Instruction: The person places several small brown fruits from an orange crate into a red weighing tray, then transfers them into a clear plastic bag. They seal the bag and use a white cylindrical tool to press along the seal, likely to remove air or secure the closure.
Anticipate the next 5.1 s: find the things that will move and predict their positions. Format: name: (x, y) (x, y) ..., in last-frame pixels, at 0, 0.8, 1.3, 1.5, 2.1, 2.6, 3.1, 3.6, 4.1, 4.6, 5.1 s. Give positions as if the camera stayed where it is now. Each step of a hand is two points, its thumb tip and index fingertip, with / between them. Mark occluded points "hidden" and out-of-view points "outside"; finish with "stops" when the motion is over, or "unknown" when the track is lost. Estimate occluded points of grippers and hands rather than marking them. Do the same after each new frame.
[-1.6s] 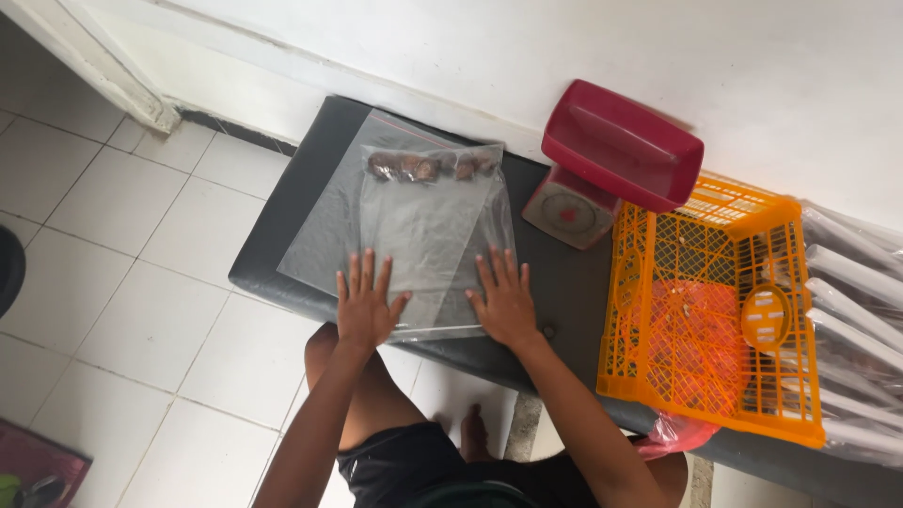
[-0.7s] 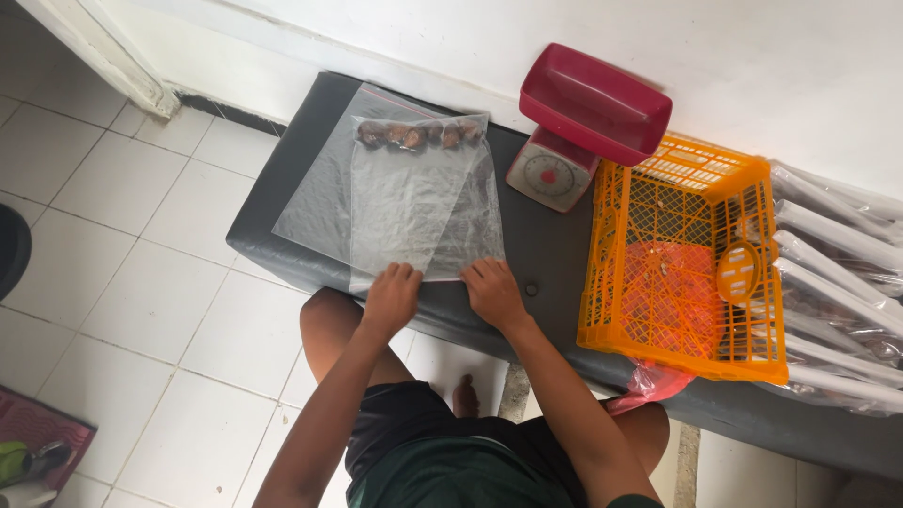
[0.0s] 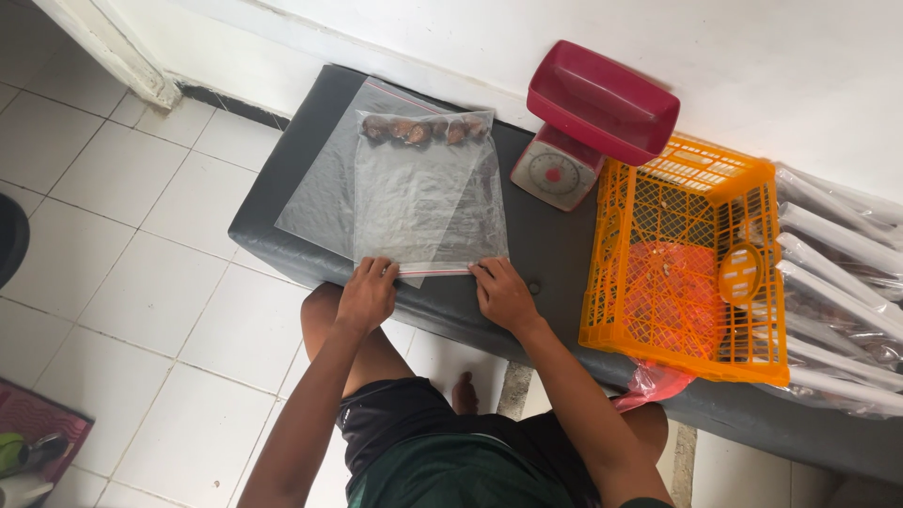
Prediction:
clear plastic zip bag with brown fruits: (429, 193) (427, 187) (428, 186) (428, 185) (427, 183) (428, 178) (427, 178) (426, 175) stops
left hand: (391, 282)/(395, 271) (387, 268)/(384, 261) (380, 269)/(383, 253) (380, 268)/(382, 258) (382, 260)/(379, 251) (370, 244)/(372, 237) (381, 255)/(386, 243) (374, 235)/(376, 229) (371, 240)/(377, 235) (374, 226)/(376, 220) (405, 243)/(411, 224)
right hand: (478, 275)/(473, 273) (480, 258)/(473, 263) (483, 253)/(472, 253) (483, 246)/(476, 248) (488, 249)/(474, 247) (486, 234)/(486, 233) (486, 242)/(477, 238) (486, 233)/(485, 230) (485, 230)/(474, 228) (486, 221)/(480, 219) (471, 228)/(462, 225)

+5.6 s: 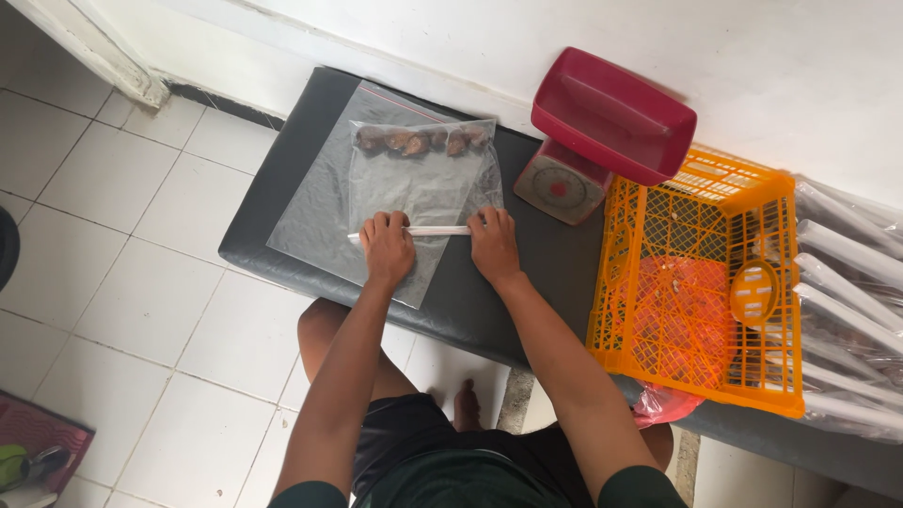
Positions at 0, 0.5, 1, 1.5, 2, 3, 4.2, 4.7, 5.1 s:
clear plastic zip bag with brown fruits: (425, 178) (427, 183) (429, 203) (427, 205) (428, 200) (431, 216) (431, 211) (432, 217) (433, 218)
left hand: (405, 233)/(405, 227) (405, 246)/(407, 239) (404, 259)/(408, 251) (394, 262)/(395, 254) (392, 245)/(387, 241) (389, 263)/(392, 258) (375, 254)/(381, 246) (375, 256)/(377, 248) (403, 256)/(409, 242)
right hand: (471, 226)/(470, 227) (482, 240)/(472, 236) (485, 249)/(478, 251) (491, 256)/(478, 254) (491, 240)/(485, 242) (500, 256)/(490, 256) (504, 249)/(497, 248) stops

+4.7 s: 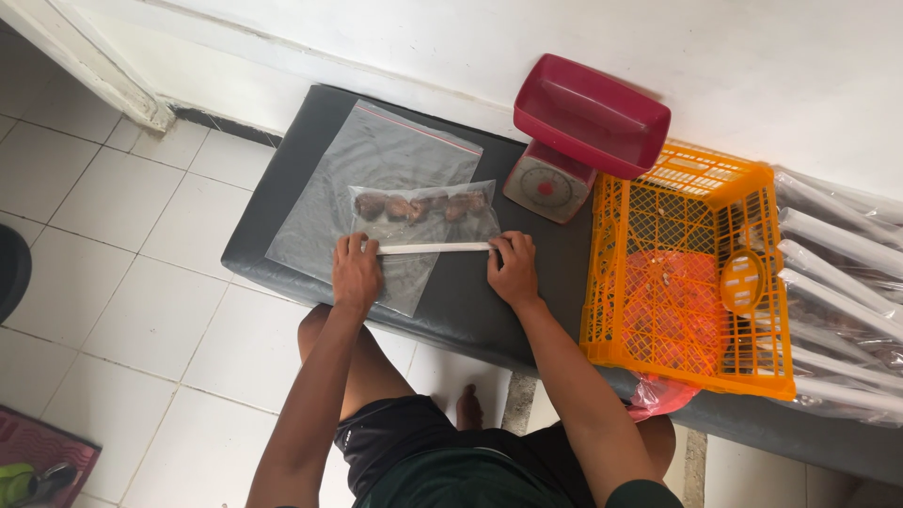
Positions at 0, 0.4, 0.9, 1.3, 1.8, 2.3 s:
clear plastic zip bag with brown fruits: (425, 219) (426, 220) (424, 217) (427, 217) (432, 224) (465, 232)
left hand: (371, 258)/(373, 251) (399, 257)/(404, 244) (416, 246)/(415, 237) (428, 238)/(429, 234) (434, 233)/(433, 222) (438, 231)/(447, 226)
right hand: (493, 248)/(491, 247) (497, 248)/(492, 247) (492, 246)/(486, 243) (495, 244)/(489, 240) (464, 227)/(463, 226) (506, 231)/(496, 236)

